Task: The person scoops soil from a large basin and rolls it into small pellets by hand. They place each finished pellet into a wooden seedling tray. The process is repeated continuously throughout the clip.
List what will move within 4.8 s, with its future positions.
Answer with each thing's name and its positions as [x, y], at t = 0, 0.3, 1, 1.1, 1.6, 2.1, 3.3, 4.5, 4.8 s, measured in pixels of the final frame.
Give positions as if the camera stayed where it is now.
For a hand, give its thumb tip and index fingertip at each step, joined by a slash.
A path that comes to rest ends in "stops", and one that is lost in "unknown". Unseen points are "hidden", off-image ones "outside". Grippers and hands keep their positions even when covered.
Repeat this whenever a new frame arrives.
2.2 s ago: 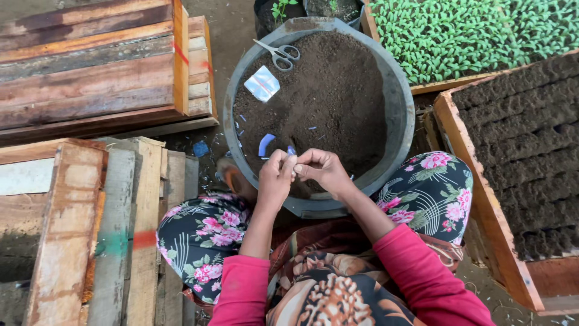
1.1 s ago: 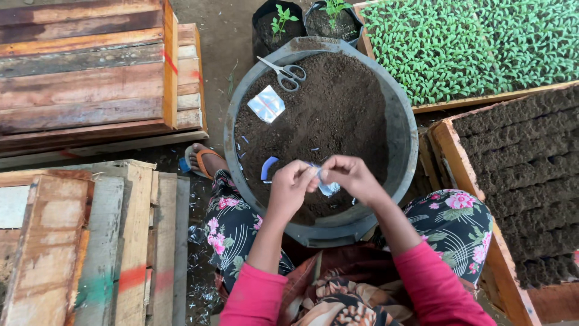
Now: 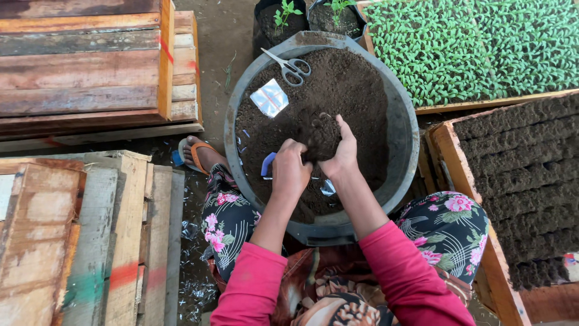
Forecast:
small purple plastic seedling bag: [305, 158] [308, 160] [306, 161] [307, 161] [316, 168] [374, 188] hidden hidden hidden
small purple plastic seedling bag: [328, 187] [328, 187] [328, 187] [328, 187] [328, 187] [328, 187] [328, 187] [326, 169] [320, 170]
left hand: [309, 163]/[305, 150] [311, 165]/[308, 157] [302, 163]/[303, 149] [302, 163]/[303, 150] [322, 178]/[318, 156] [352, 196]/[354, 163] [298, 163]/[304, 149] [322, 164]/[323, 164] [325, 162]/[319, 169]
right hand: [337, 115]/[321, 113] [331, 108]/[318, 112] [318, 166]/[312, 164] [313, 167]/[309, 165] [336, 167]/[330, 166] [378, 195]/[382, 175] [442, 179]/[442, 166] [335, 168]/[337, 155] [319, 173]/[323, 164]

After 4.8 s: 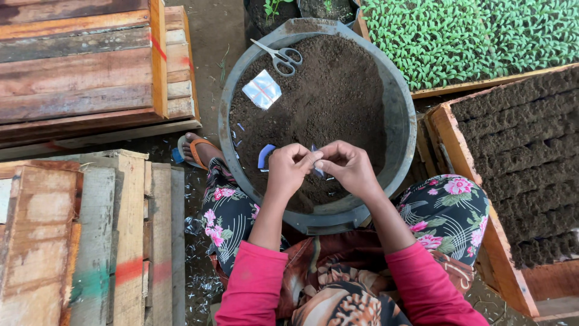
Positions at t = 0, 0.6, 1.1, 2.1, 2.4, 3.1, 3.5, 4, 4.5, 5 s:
small purple plastic seedling bag: [317, 161] [293, 147] [292, 150] [299, 153] [299, 158] [334, 167] [457, 172] outside [570, 214] hidden
left hand: [319, 153]/[314, 160] [293, 153]/[294, 150] [292, 160]/[288, 149] [298, 162]/[298, 149] [295, 161]/[297, 149] [341, 183]/[336, 147] [280, 157]/[274, 134] [260, 157]/[262, 149] [257, 156]/[255, 155] [252, 150]/[251, 153]
right hand: [314, 164]/[317, 155] [313, 146]/[322, 142] [318, 117]/[307, 120] [307, 156]/[299, 152] [308, 163]/[300, 161] [338, 182]/[337, 147] [455, 177]/[470, 159] outside [572, 213]/outside [350, 143]/[347, 135]

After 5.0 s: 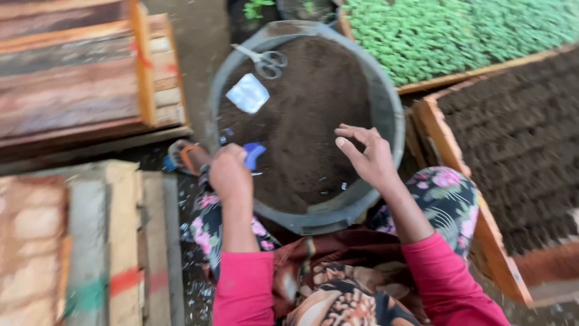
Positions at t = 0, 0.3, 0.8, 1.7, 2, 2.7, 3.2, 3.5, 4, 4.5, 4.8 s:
small purple plastic seedling bag: [252, 152] [266, 146] [285, 142] [282, 158] [283, 151] [287, 155] [293, 158] [294, 159] [317, 166] [442, 160] outside
left hand: [243, 152]/[242, 155] [263, 143]/[258, 147] [285, 146]/[289, 148] [277, 156]/[279, 145] [283, 161]/[277, 150] [291, 161]/[287, 151] [290, 161]/[290, 150] [285, 162]/[287, 142] [317, 178]/[313, 146] [307, 162]/[306, 143] [281, 155]/[283, 140]
right hand: [339, 140]/[335, 133] [281, 152]/[277, 142] [291, 148]/[293, 142] [294, 129]/[299, 131] [305, 115]/[296, 121] [303, 108]/[289, 117] [303, 164]/[295, 161] [307, 156]/[302, 153] [323, 178]/[323, 144] [441, 170]/[452, 149] outside

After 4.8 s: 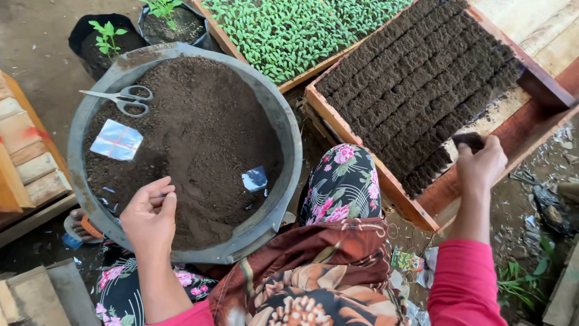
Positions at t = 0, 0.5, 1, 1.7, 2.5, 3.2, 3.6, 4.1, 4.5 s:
small purple plastic seedling bag: [468, 142] [447, 149] hidden hidden hidden hidden hidden hidden hidden
small purple plastic seedling bag: [254, 178] [254, 178] [254, 178] [229, 171] [208, 183] [184, 184] [179, 186] [192, 188] [196, 189]
left hand: [170, 195]/[168, 179] [168, 196]/[167, 181] [173, 192]/[164, 177] [193, 189]/[186, 178] [200, 184]/[201, 184] [181, 191]/[174, 190] [176, 192]/[178, 182] [195, 194]/[190, 186] [198, 195]/[192, 188]
right hand: [464, 148]/[478, 141] [458, 160]/[453, 145] [260, 159]/[258, 156] [236, 179]/[236, 181] [212, 195]/[206, 184] [215, 183]/[228, 169] [190, 150]/[198, 144] [194, 138]/[180, 143] [183, 136]/[175, 150]

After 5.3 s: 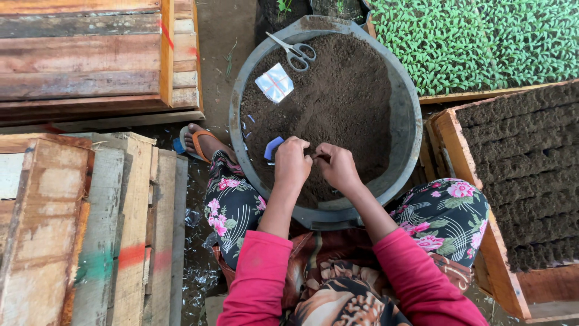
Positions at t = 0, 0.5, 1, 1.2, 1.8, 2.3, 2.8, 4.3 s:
small purple plastic seedling bag: [311, 154] [325, 164] [373, 172] [442, 174] outside hidden hidden hidden
small purple plastic seedling bag: hidden hidden hidden hidden hidden hidden [275, 142] [309, 144]
left hand: [305, 156]/[307, 144] [329, 173]/[328, 159] [358, 186]/[366, 147] [325, 159]/[328, 140] [284, 140]/[286, 128] [269, 138]/[273, 126] [270, 147]/[269, 136] [299, 145]/[295, 142]
right hand: [319, 157]/[315, 158] [343, 163]/[338, 160] [373, 181]/[377, 164] [443, 181]/[453, 165] outside outside [420, 155]/[415, 143] [337, 126]/[345, 122]

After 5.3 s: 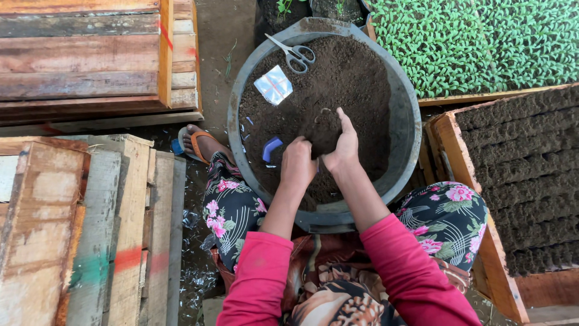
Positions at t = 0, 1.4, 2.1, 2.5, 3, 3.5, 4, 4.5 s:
small purple plastic seedling bag: [313, 154] [322, 158] [405, 165] outside outside hidden hidden hidden
small purple plastic seedling bag: hidden hidden hidden [272, 147] [272, 146] [269, 142] [288, 144] [307, 146]
left hand: [313, 161]/[311, 153] [320, 170]/[322, 142] [324, 163]/[323, 140] [269, 154]/[267, 137] [268, 151]/[270, 145] [269, 143]/[258, 145] [286, 144]/[279, 144] [299, 145]/[302, 142]
right hand: [337, 109]/[325, 110] [337, 158]/[332, 157] [398, 174]/[406, 156] outside outside [514, 168]/[525, 155] [300, 153]/[300, 140] [315, 144]/[314, 140]

